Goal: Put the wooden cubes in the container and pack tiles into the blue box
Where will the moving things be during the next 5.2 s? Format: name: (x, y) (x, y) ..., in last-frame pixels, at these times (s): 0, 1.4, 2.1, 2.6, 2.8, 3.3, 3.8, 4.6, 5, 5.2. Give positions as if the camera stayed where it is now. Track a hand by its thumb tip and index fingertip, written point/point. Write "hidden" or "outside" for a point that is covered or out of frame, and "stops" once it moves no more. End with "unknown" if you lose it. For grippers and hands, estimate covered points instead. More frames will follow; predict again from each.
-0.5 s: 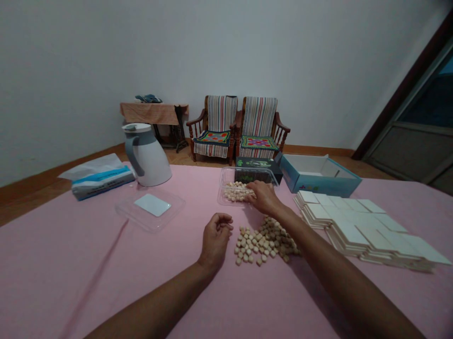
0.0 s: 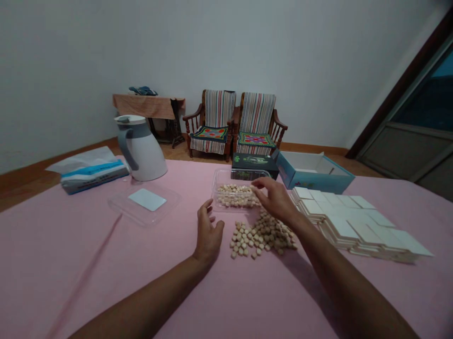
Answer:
left hand: (219, 223)/(213, 202) (224, 226)/(225, 206) (232, 229)/(240, 208) (234, 225)/(243, 212) (235, 226)/(244, 216) (215, 215)/(212, 195) (220, 218)/(219, 197) stops
right hand: (255, 189)/(253, 187) (289, 211)/(284, 211) (269, 217)/(262, 218) (266, 185)/(261, 181) (263, 197)/(257, 198) (259, 218)/(255, 221) (256, 206)/(250, 207) (263, 192)/(259, 182) (256, 223)/(253, 225) (259, 217)/(253, 219)

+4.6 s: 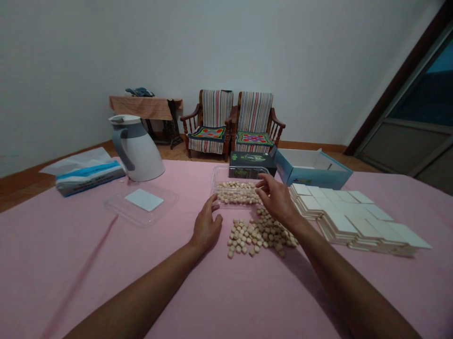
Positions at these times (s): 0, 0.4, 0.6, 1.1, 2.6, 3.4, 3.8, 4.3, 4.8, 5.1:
right hand: (259, 188)/(256, 179) (254, 220)/(250, 222) (256, 214)/(250, 216) (246, 216)/(240, 216) (243, 216)/(236, 217) (237, 223)/(237, 227) (251, 198)/(244, 195) (244, 223)/(243, 226) (258, 187)/(253, 182) (254, 217)/(245, 219)

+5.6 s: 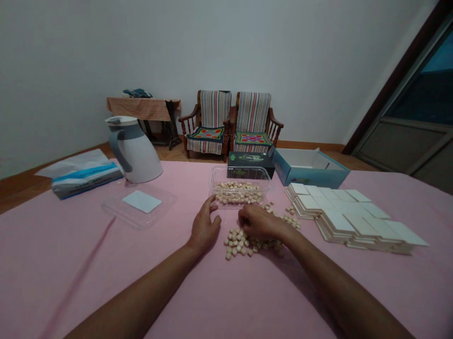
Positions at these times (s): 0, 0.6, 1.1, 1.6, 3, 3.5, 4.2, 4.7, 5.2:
right hand: (249, 227)/(242, 228) (247, 222)/(241, 223) (258, 193)/(248, 187) (248, 233)/(242, 231) (247, 227)/(242, 228) (261, 220)/(255, 222) (262, 194)/(254, 193) (257, 221)/(253, 223) (262, 196)/(254, 192)

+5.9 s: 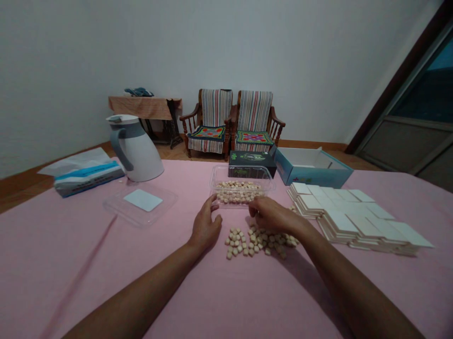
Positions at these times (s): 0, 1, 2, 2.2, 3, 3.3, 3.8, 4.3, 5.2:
right hand: (260, 217)/(253, 218) (262, 200)/(254, 199) (261, 203)/(253, 202) (264, 190)/(255, 184) (264, 190)/(255, 184) (248, 216)/(240, 217) (241, 229)/(236, 229) (257, 201)/(250, 201) (252, 201)/(244, 199)

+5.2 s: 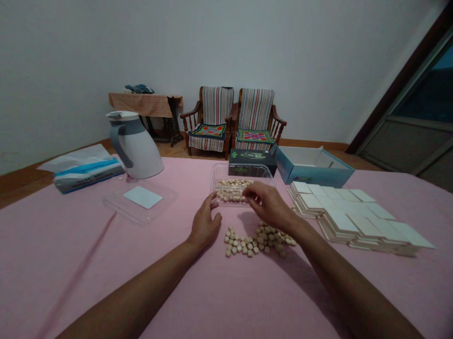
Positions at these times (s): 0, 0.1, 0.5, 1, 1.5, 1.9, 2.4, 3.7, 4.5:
left hand: (218, 215)/(217, 194) (218, 215)/(217, 193) (216, 216)/(217, 194) (213, 216)/(216, 194) (205, 208)/(205, 191) (214, 214)/(215, 193) (214, 213)/(216, 193) (214, 214)/(216, 194) (223, 214)/(228, 210)
right hand: (252, 199)/(244, 198) (244, 214)/(234, 215) (241, 224)/(232, 225) (252, 204)/(243, 205) (236, 232)/(227, 234) (261, 191)/(255, 188) (248, 213)/(240, 215) (271, 241)/(262, 242) (265, 205)/(262, 207)

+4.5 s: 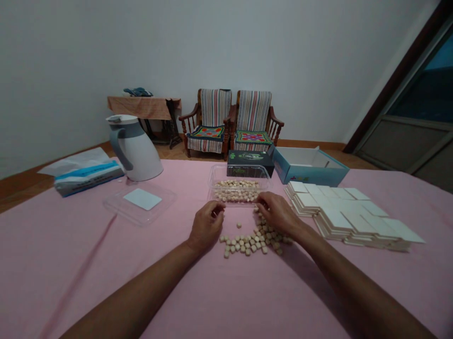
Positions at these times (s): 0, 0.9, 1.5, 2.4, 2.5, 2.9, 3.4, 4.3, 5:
small wooden cube: (239, 225) (239, 225) (239, 225) (239, 225) (239, 225) (239, 225) (239, 225) (239, 225) (233, 184)
left hand: (221, 214)/(226, 209) (231, 224)/(237, 219) (239, 230)/(243, 228) (221, 240)/(228, 232) (222, 241)/(228, 236) (227, 231)/(229, 231) (229, 228)/(235, 225) (245, 214)/(249, 211) (233, 188)/(234, 180)
right hand: (261, 204)/(258, 206) (260, 228)/(254, 223) (274, 219)/(269, 218) (272, 221)/(267, 219) (273, 220)/(268, 220) (273, 221)/(267, 221) stops

